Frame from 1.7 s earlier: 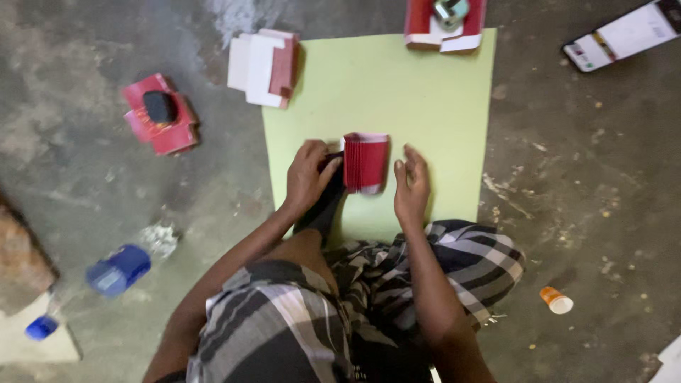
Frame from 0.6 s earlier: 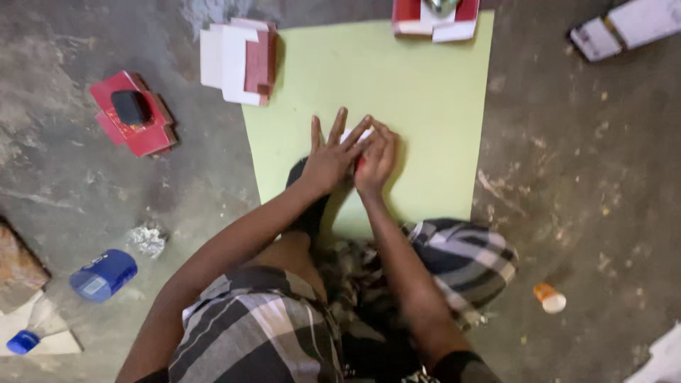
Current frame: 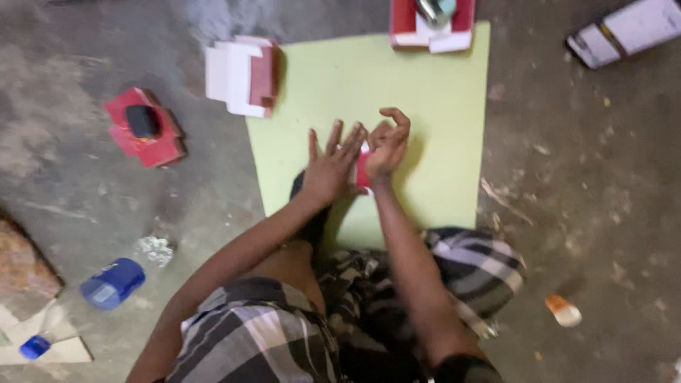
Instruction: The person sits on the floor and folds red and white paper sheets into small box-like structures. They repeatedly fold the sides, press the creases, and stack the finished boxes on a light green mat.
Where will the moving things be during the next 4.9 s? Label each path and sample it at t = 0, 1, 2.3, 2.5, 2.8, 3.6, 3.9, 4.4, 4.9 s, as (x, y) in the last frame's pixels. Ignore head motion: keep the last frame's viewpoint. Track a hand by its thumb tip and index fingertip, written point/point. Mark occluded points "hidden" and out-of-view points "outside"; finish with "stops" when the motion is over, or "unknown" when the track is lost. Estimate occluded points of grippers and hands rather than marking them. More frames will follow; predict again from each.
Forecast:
stack of red and white paper box blanks: (362, 167) (335, 171) (351, 171) (354, 171) (359, 168) (490, 89) (450, 9) (453, 7) (454, 2)
teal and silver case: (435, 11) (435, 11) (435, 11) (435, 11) (435, 11) (440, 0) outside (432, 13) (429, 6)
left hand: (360, 192)/(362, 133) (344, 167)/(330, 154) (351, 165)/(352, 156) (348, 173)/(342, 144) (359, 183)/(365, 162) (439, 25)/outside outside (428, 48)/outside (289, 76)/(284, 62)
right hand: (402, 132)/(382, 121) (380, 174)/(350, 182) (373, 169)/(376, 161) (373, 170)/(388, 151) (373, 176)/(380, 160) (503, 105)/(515, 92) (473, 16)/(475, 3) (473, 16)/(485, 3) (401, 250)/(401, 232)

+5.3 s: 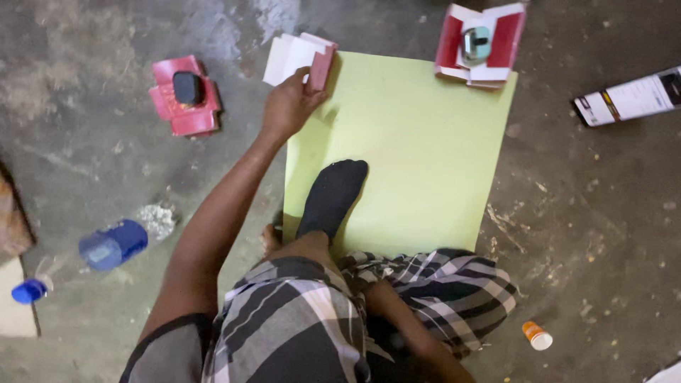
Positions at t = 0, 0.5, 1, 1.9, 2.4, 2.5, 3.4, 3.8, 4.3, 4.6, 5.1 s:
stack of red and white paper box blanks: (301, 62) (284, 83) (298, 114) (376, 201) (377, 197) (374, 198) (384, 177) (380, 176) (375, 177) (367, 172) (370, 170)
left hand: (321, 93)/(308, 70) (281, 97)/(276, 88) (293, 134)/(294, 121) (373, 185)/(380, 176) (379, 177)/(380, 168) (382, 181)/(382, 171) (355, 155)/(351, 133) (368, 186)/(371, 176) (358, 171)/(357, 161) (381, 181)/(378, 175) (368, 172)/(369, 174)
right hand: (359, 300)/(351, 287) (370, 303)/(367, 292) (364, 212)/(370, 198) (384, 191)/(391, 178) (387, 184)/(396, 176) (388, 184)/(400, 172) (391, 174)/(391, 167) (388, 190)/(389, 190) (382, 201)/(389, 187) (391, 195)/(389, 195) (365, 197)/(370, 189)

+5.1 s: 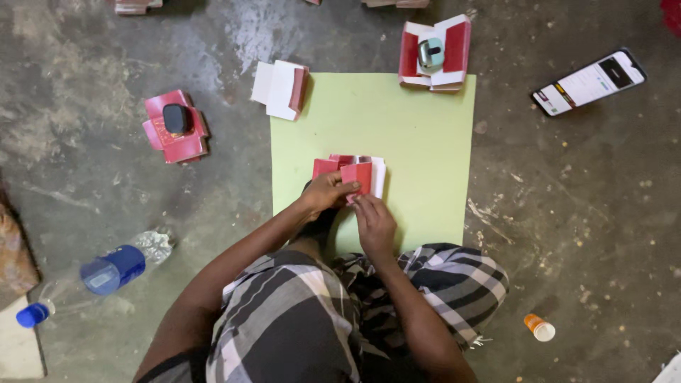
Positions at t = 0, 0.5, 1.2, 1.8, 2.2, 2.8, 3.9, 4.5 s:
left hand: (356, 183)/(357, 186) (350, 190)/(352, 188) (354, 188)/(357, 185) (352, 188)/(347, 188) (346, 190)/(349, 187) (347, 191)/(349, 192) (344, 197)/(348, 188) (347, 196)/(347, 196)
right hand: (354, 206)/(358, 198) (400, 302)/(375, 296) (382, 191)/(390, 183) (372, 188)/(376, 179) (366, 189)/(375, 178) (367, 190)/(389, 173) (358, 197)/(396, 168) (365, 193)/(405, 170)

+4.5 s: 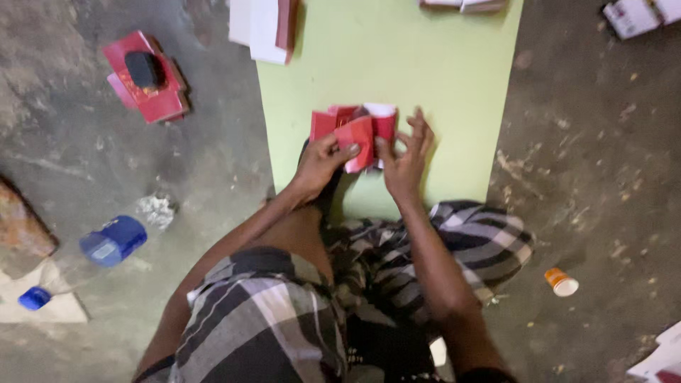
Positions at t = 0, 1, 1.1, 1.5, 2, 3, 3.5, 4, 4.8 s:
left hand: (356, 148)/(356, 146) (352, 150)/(343, 157) (352, 146)/(345, 154) (354, 148)/(352, 151) (354, 148)/(354, 150) (353, 151)/(350, 154) (355, 149)/(353, 152) (355, 150)/(352, 155) (355, 149)/(356, 151)
right hand: (376, 143)/(422, 114) (370, 252)/(370, 234) (378, 195)/(386, 173) (376, 149)/(389, 135) (378, 145)/(392, 133) (375, 149)/(385, 135) (374, 146)/(382, 136) (378, 145)/(388, 134) (379, 146)/(388, 136)

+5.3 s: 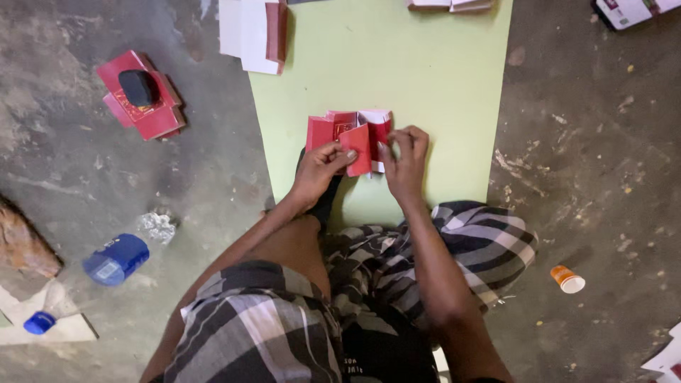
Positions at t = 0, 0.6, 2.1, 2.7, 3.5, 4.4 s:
left hand: (353, 155)/(353, 157) (344, 155)/(346, 155) (345, 158)/(346, 160) (342, 156)/(345, 156) (344, 157)/(347, 158) (345, 149)/(345, 139)
right hand: (376, 151)/(385, 137) (365, 252)/(357, 230) (367, 147)/(412, 115) (360, 152)/(407, 116) (360, 152)/(408, 114) (376, 145)/(416, 113)

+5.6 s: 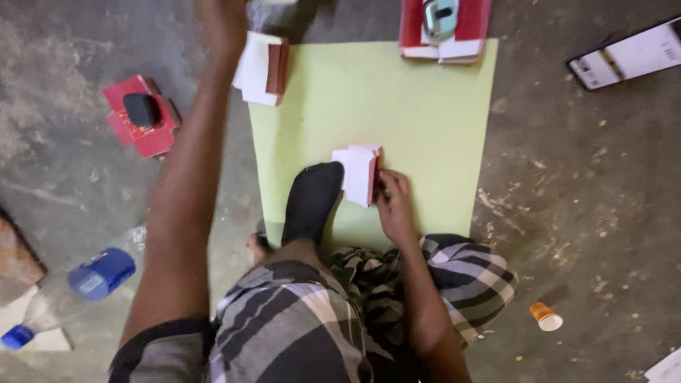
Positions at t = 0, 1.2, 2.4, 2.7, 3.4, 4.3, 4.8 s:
small black case: (142, 110) (151, 109) (245, 73) stops
clear plastic bottle with blue label: (95, 279) (95, 279) (82, 207) (89, 112) (77, 112) stops
single red and white paper box blank: (272, 2) (254, 72) stops
left hand: outside (181, 106)/(143, 90) (149, 182)/(113, 178) (166, 102)/(138, 95) (352, 178)/(356, 184) (339, 182)/(344, 169) (338, 185)/(344, 171)
right hand: (379, 194)/(379, 172) (285, 132)/(280, 114) (393, 211)/(390, 202) (409, 197)/(406, 187) (348, 203)/(352, 194) (358, 196)/(360, 184) (361, 181)/(373, 170)

